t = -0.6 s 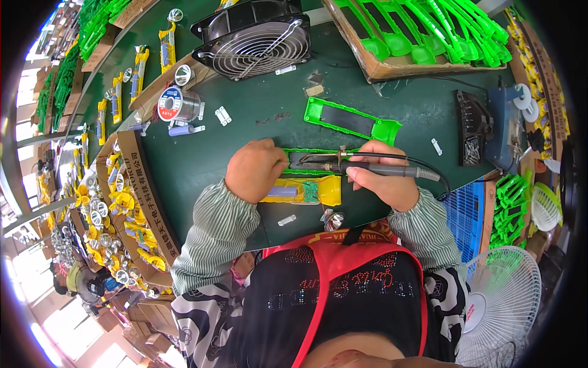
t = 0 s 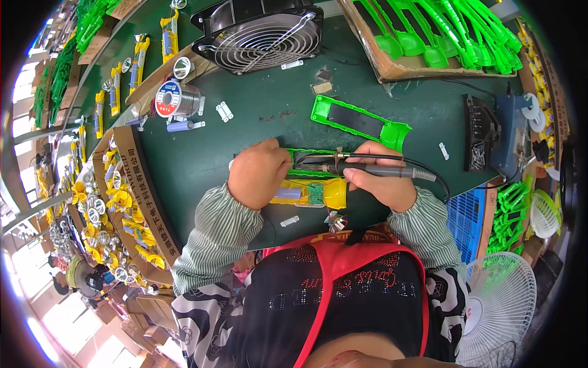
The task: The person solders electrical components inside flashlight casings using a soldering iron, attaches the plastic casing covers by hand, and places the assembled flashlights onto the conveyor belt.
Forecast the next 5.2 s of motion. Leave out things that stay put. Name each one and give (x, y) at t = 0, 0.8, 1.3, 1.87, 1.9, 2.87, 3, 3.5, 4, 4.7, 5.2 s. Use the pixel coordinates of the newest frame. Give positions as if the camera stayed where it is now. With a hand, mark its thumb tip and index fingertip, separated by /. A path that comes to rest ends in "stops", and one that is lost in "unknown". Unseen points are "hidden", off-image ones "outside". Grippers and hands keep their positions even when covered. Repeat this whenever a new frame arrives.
soldering iron with solder feed tube: (367, 169) (388, 169) (402, 173) (413, 172) (413, 172) (412, 159) (412, 159) (409, 154) (427, 165) (427, 188) (419, 203)
left hand: (287, 165)/(284, 162) (285, 166)/(284, 163) (284, 165)/(282, 161) (326, 189)/(328, 181) (328, 189)/(330, 182) (331, 173)/(328, 170) (332, 173)/(330, 170) (330, 172)/(328, 172) (330, 171)/(328, 171) (316, 176)/(317, 168) (255, 231)/(273, 218)
right hand: (347, 174)/(350, 167) (374, 170)/(376, 161) (389, 174)/(392, 164) (399, 175)/(401, 165) (399, 175)/(402, 164) (397, 168)/(396, 157) (395, 168)/(395, 157) (394, 162)/(393, 155) (417, 169)/(418, 161) (419, 189)/(422, 181) (405, 207)/(408, 195)

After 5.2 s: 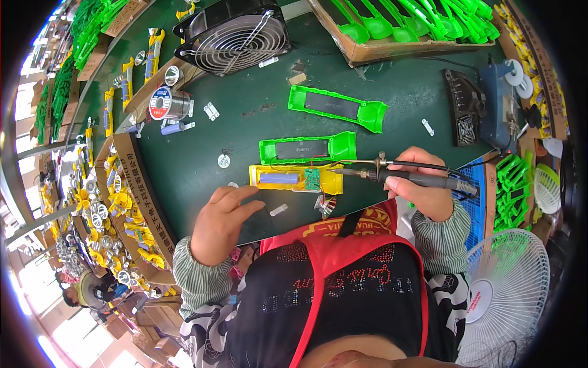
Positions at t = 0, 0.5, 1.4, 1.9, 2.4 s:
soldering iron with solder feed tube: (404, 177) (399, 190) (380, 192) (407, 174) (419, 154)
left hand: (244, 220)/(260, 205) (292, 186)/(290, 179) (304, 192)/(304, 187) (302, 192)/(303, 187) (277, 161)/(280, 142)
right hand: (390, 182)/(391, 171) (384, 197)/(387, 185) (365, 201)/(372, 192) (393, 181)/(396, 167) (410, 158)/(413, 144)

